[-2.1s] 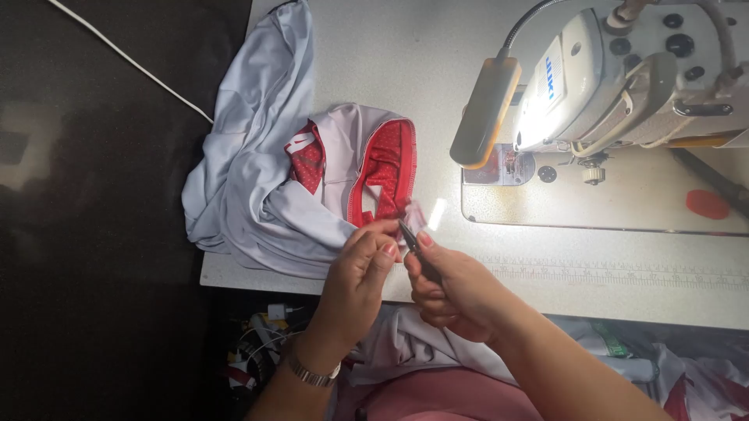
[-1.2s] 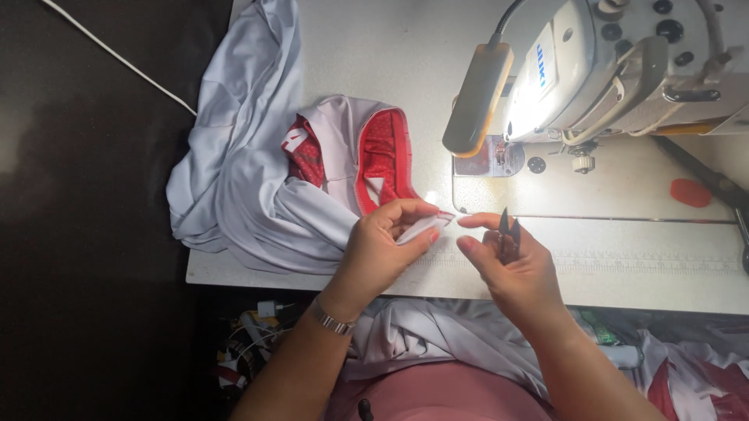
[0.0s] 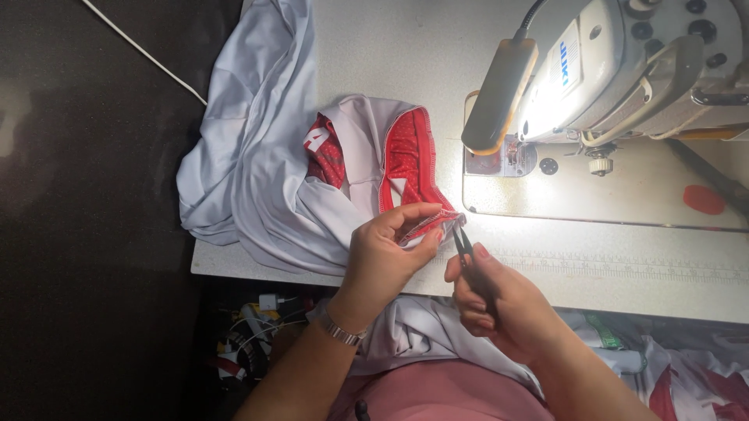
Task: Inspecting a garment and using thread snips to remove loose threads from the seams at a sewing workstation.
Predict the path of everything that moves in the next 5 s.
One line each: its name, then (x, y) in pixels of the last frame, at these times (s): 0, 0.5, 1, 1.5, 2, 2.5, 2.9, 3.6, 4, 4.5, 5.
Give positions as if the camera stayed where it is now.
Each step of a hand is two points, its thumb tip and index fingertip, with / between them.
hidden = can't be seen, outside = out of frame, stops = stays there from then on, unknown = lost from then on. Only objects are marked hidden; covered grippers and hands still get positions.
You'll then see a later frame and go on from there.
white and red garment: (307, 193) (304, 194) (305, 194) (305, 191) (304, 203) (285, 207) (332, 229) (333, 229) (333, 229) (321, 224) (329, 231)
red thread snips: (473, 269) (469, 269) (466, 267) (500, 278) (519, 286) (541, 295) (536, 301) (492, 299) (489, 296) (508, 263) (488, 245)
left hand: (439, 231)/(440, 209) (441, 236)/(444, 216) (439, 236)/(452, 222) (400, 240)/(401, 209) (386, 201)/(371, 200) (346, 238)/(345, 254) (464, 270)/(432, 252) (473, 272)/(443, 256) (472, 271)/(441, 255) (432, 225)/(394, 221) (362, 207)/(313, 138)
right hand: (477, 245)/(451, 276) (472, 241)/(451, 280) (465, 242)/(464, 283) (495, 276)/(506, 304) (420, 149)/(379, 124) (502, 310)/(500, 312) (539, 284)/(498, 301) (500, 264)/(502, 308) (494, 262)/(493, 306) (456, 288)/(492, 276) (453, 259)/(468, 261)

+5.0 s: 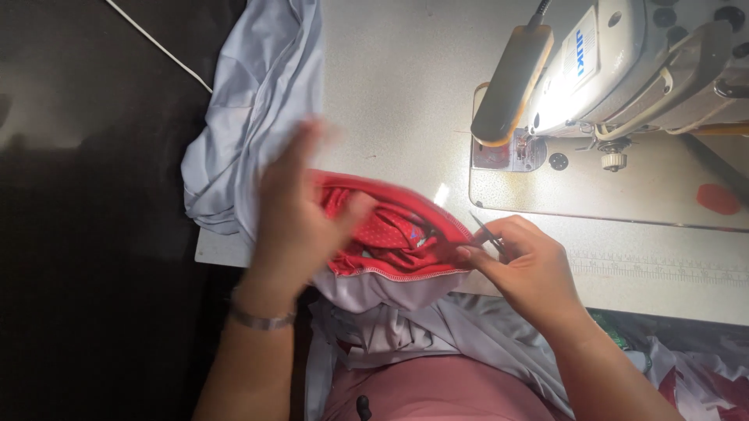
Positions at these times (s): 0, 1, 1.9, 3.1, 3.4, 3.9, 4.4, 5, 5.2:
white and red garment: (334, 216) (346, 217) (325, 209) (326, 207) (325, 208) (325, 205) (325, 203) (321, 208) (331, 203)
red thread snips: (494, 237) (505, 214) (509, 244) (482, 266) (482, 268) (611, 226) (656, 236) stops
left hand: (368, 195)/(320, 122) (365, 195)/(371, 190) (465, 264)/(430, 221) (455, 275)/(405, 257) (458, 279)/(409, 259) (413, 259)/(434, 274) (402, 279)/(401, 294) (418, 271)/(414, 282) (427, 269)/(426, 275)
right hand: (458, 250)/(473, 252) (486, 231)/(483, 218) (473, 262)/(465, 244) (490, 273)/(462, 289) (489, 274)/(464, 293) (598, 229)/(610, 210) (489, 241)/(489, 196) (476, 228)/(472, 224) (500, 212)/(498, 213)

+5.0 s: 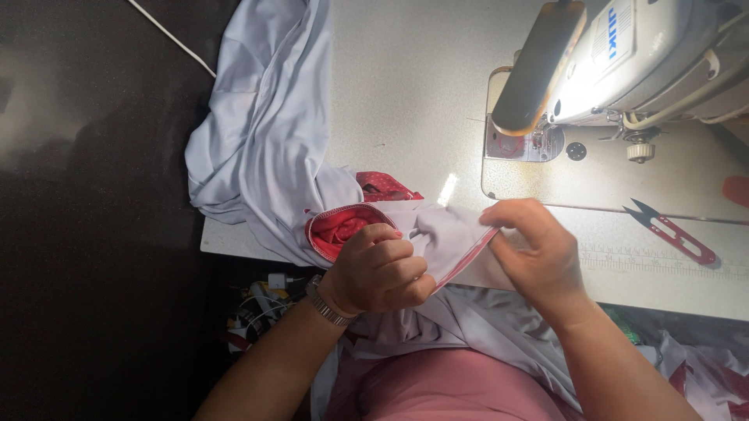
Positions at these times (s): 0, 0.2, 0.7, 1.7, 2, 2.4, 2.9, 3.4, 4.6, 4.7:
white and red garment: (328, 205) (335, 200) (348, 198) (344, 197) (344, 194) (345, 196) (348, 195) (393, 205) (366, 217) (364, 216)
red thread snips: (673, 233) (673, 233) (673, 233) (673, 233) (673, 233) (673, 233) (673, 233) (673, 233) (510, 261) (505, 251)
left hand: (427, 269)/(422, 280) (437, 267)/(435, 273) (458, 280)/(472, 287) (507, 255)/(509, 236) (515, 218)/(507, 197) (513, 214)/(502, 190) (523, 224)/(526, 157) (418, 203)/(380, 193) (479, 219)/(456, 198) (480, 219)/(461, 196)
right hand: (486, 224)/(482, 220) (511, 208)/(509, 208) (573, 184)/(588, 180) (552, 214)/(560, 199) (565, 206)/(564, 186) (527, 215)/(553, 184) (515, 242)/(536, 201) (498, 271)/(472, 247) (520, 237)/(483, 265) (513, 230)/(481, 259)

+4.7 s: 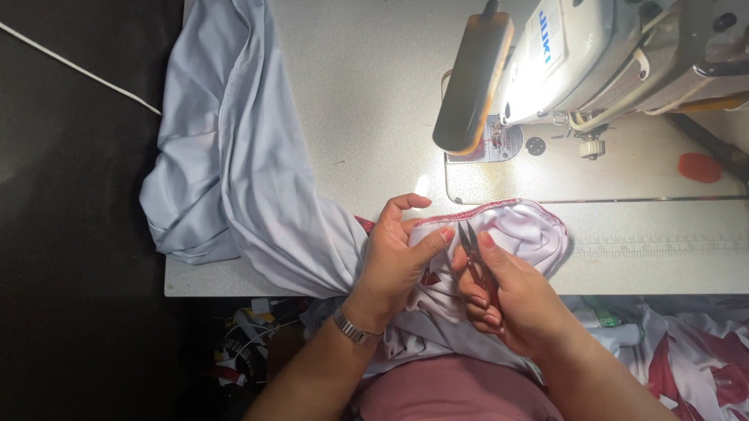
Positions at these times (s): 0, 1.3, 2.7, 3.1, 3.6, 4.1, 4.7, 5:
white and red garment: (330, 240) (329, 246) (317, 232) (323, 232) (434, 274) (340, 218) (348, 221) (348, 224)
red thread snips: (476, 260) (535, 252) (659, 283) (642, 249) (635, 234) (630, 222) (521, 267) (474, 267)
left hand: (449, 229)/(428, 205) (456, 259)/(443, 218) (443, 242)/(441, 245) (446, 275)/(423, 257) (419, 298)/(415, 321) (423, 227)/(424, 217) (457, 230)/(440, 221) (447, 234)/(432, 247)
right hand: (483, 234)/(456, 267) (515, 267)/(512, 231) (571, 282)/(580, 273) (595, 256)/(590, 256) (711, 272)/(722, 303) (596, 222)/(593, 229) (536, 242)/(490, 268) (480, 240)/(450, 276)

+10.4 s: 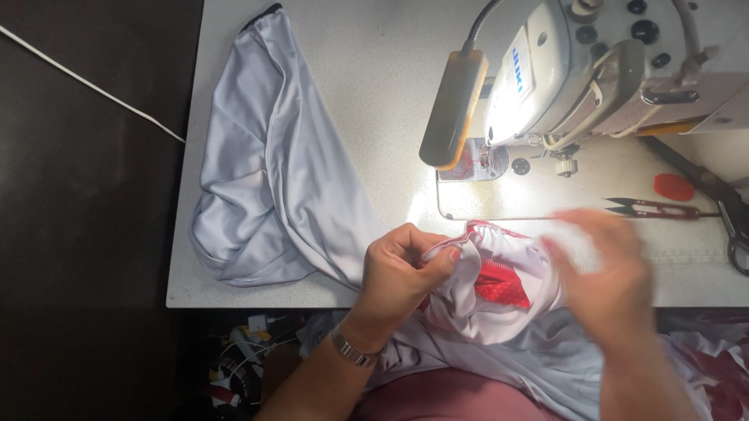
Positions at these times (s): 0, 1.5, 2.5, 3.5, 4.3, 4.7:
white and red garment: (351, 234) (338, 230) (335, 212) (352, 241) stops
left hand: (455, 252)/(436, 263) (432, 285)/(405, 255) (387, 219)/(394, 200) (451, 253)/(455, 223) (451, 251)/(456, 228) (443, 247)/(436, 246)
right hand: (547, 239)/(560, 219) (508, 321)/(522, 250) (486, 291)/(475, 280) (473, 246)/(476, 260) (470, 254)/(465, 249) (659, 217)/(649, 195)

